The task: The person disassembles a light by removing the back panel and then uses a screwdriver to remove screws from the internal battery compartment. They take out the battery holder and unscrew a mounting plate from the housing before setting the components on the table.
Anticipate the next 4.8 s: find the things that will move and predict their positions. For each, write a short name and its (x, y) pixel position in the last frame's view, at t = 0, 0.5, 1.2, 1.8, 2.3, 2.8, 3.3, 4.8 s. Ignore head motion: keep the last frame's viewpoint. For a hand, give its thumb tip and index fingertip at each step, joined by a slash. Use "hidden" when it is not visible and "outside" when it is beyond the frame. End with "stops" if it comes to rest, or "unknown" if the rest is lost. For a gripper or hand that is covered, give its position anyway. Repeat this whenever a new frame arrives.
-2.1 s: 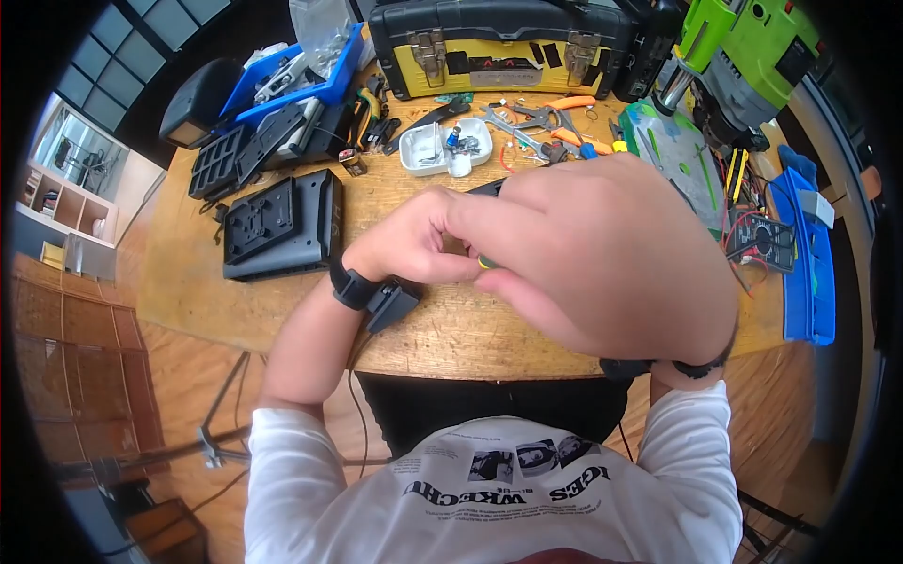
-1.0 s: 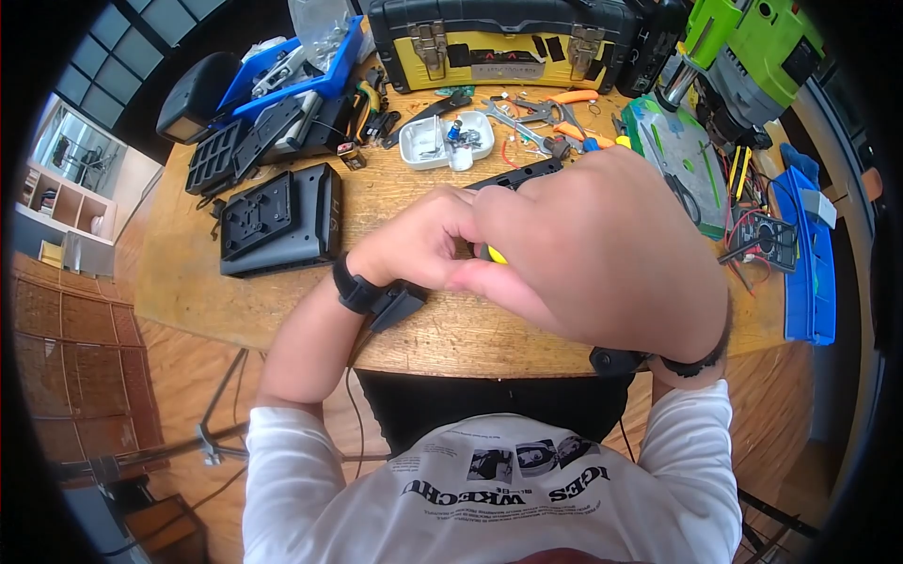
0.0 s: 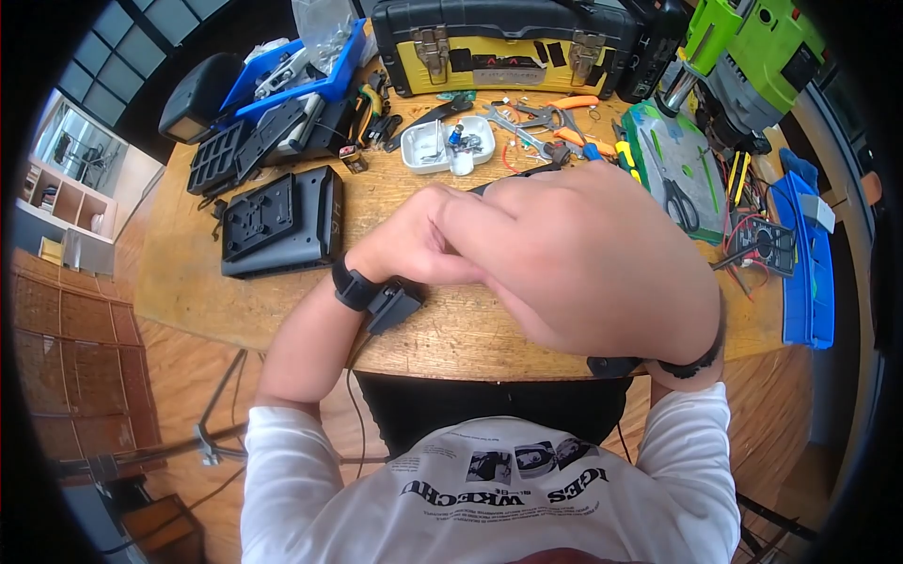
black LED panel light: (508, 180) (502, 184) (497, 185) (509, 183) (505, 187) (503, 184) (499, 184) (508, 227)
left hand: (487, 282)/(502, 241) (489, 277)/(500, 255) (486, 280)/(500, 257) (483, 266)/(496, 247) (476, 272)/(501, 257) (480, 273)/(502, 258) (485, 274)/(507, 256) (500, 276)/(529, 185)
right hand: (474, 281)/(481, 245) (499, 264)/(489, 232) (489, 276)/(484, 237) (497, 283)/(485, 248) (498, 283)/(484, 242) (506, 269)/(489, 241) (511, 268)/(489, 242) (626, 165)/(617, 128)

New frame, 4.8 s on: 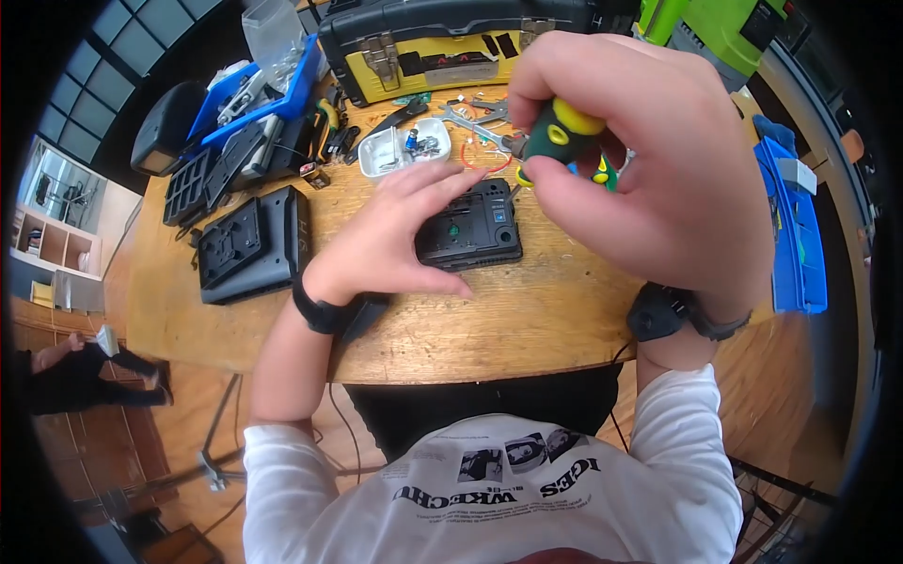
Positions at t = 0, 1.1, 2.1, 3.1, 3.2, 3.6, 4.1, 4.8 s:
black LED panel light: (463, 227) (449, 234) (448, 229) (446, 257) (448, 255) (448, 252) (450, 250) (446, 225)
green and yellow screwdriver: (559, 138) (563, 143) (558, 146) (541, 160) (539, 159) (530, 166) (537, 167) (512, 211)
left hand: (461, 277)/(479, 182) (450, 267)/(454, 183) (460, 263)/(440, 170) (447, 221)/(435, 186) (445, 214)/(429, 189) (441, 209)/(421, 193) (441, 208)/(421, 194) (430, 186)/(405, 180)
right hand: (559, 150)/(540, 113) (586, 152)/(572, 103) (573, 156)/(560, 102) (484, 197)/(454, 156) (479, 201)/(445, 161) (454, 222)/(417, 190) (480, 230)/(450, 203) (520, 227)/(503, 202)

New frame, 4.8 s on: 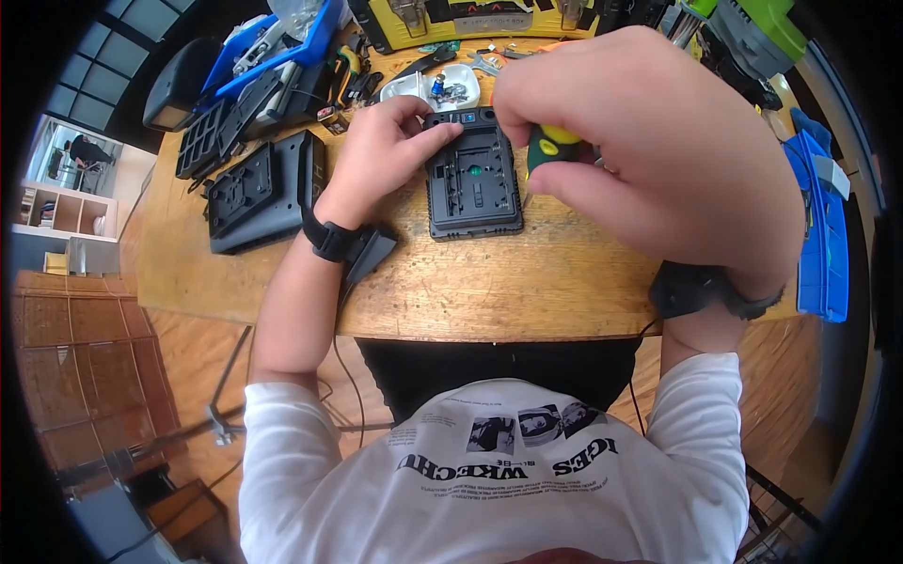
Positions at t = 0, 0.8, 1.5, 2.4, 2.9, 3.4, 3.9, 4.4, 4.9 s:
green and yellow screwdriver: (550, 149) (535, 183) hidden hidden hidden (528, 190) (530, 197) stops
right hand: (558, 170)/(541, 137) (556, 186)/(527, 161) (503, 200)/(483, 167) (517, 188)/(513, 157) (536, 195)/(539, 168) (523, 196)/(532, 162) (534, 178)/(534, 150) (541, 175)/(533, 143) (547, 174)/(552, 141)

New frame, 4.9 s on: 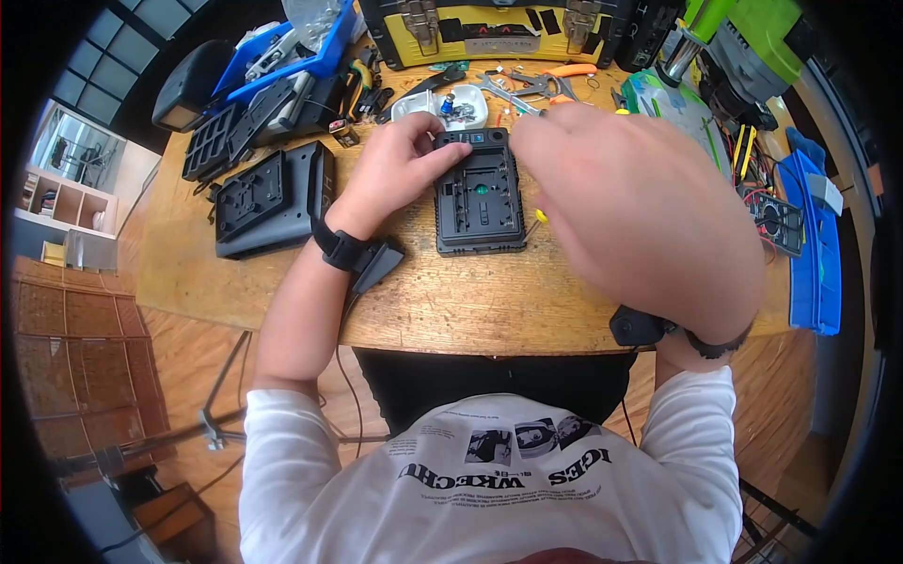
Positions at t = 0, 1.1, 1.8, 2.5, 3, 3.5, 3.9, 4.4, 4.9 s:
black LED panel light: (478, 193) (478, 193) (476, 193) (473, 193) (550, 171) stops
green and yellow screwdriver: (540, 217) (537, 220) (543, 210) (615, 127) (633, 134) (633, 149) stops
right hand: (553, 195)/(560, 165) (566, 200)/(552, 166) (554, 196)/(555, 167) (609, 131)/(614, 100) (620, 131)/(632, 115) (616, 149)/(635, 128) (617, 150)/(635, 127) (618, 151)/(633, 119) (618, 152)/(632, 118)

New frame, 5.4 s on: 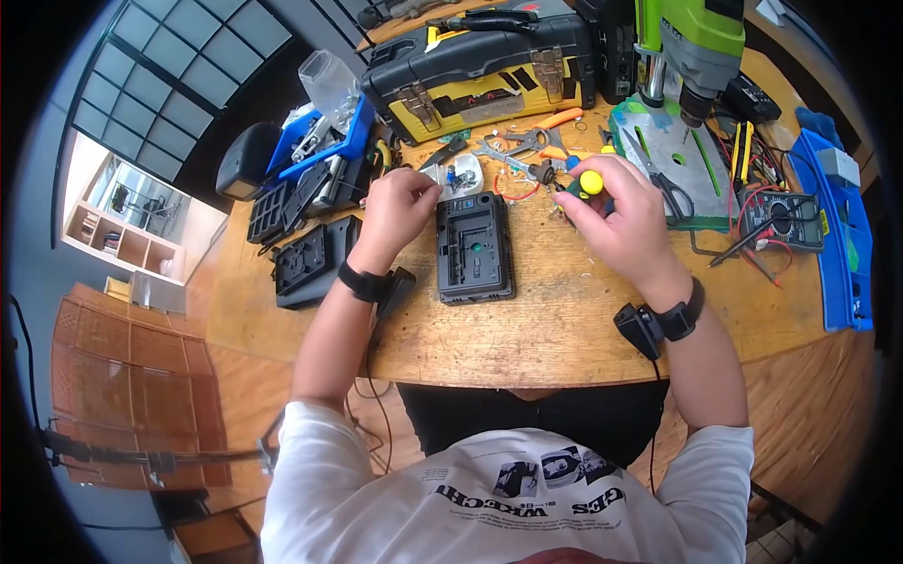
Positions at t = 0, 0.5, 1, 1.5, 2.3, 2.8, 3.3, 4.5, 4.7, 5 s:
black LED panel light: (473, 248) (476, 249) (487, 251) (491, 279) (396, 259) (386, 266) (295, 183) (302, 176) stops
left hand: (438, 188)/(432, 188) (469, 234)/(456, 204) (481, 308)/(501, 205) (483, 344)/(495, 233) (300, 266)/(396, 218) (334, 280)/(364, 246) (299, 192)/(271, 186) (287, 214)/(278, 168) (287, 203)/(283, 158) (286, 205)/(280, 161)

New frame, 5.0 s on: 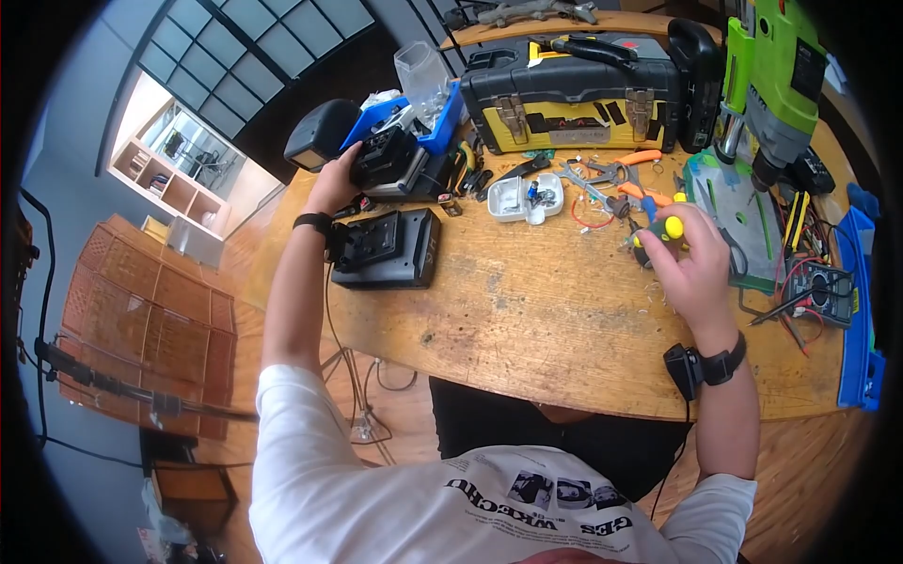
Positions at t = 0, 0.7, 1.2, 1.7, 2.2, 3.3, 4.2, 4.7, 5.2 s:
green and yellow screwdriver: (662, 231) (663, 231) (665, 230) (666, 232) (664, 232) (609, 234) stops
left hand: (359, 185)/(362, 140) (359, 194)/(348, 172) (384, 206)/(378, 188) (534, 276)/(536, 269) (549, 254)/(548, 265) (546, 249)/(545, 261) (550, 243)/(549, 254) (552, 250)/(551, 261) (551, 250)/(549, 263)
right hand: (647, 235)/(663, 214) (646, 233)/(663, 215) (648, 233)/(663, 217) (651, 234)/(663, 217) (652, 232)/(670, 210) (617, 277)/(621, 270) (615, 274)/(626, 278) (613, 267)/(620, 270) (628, 255)/(633, 271)

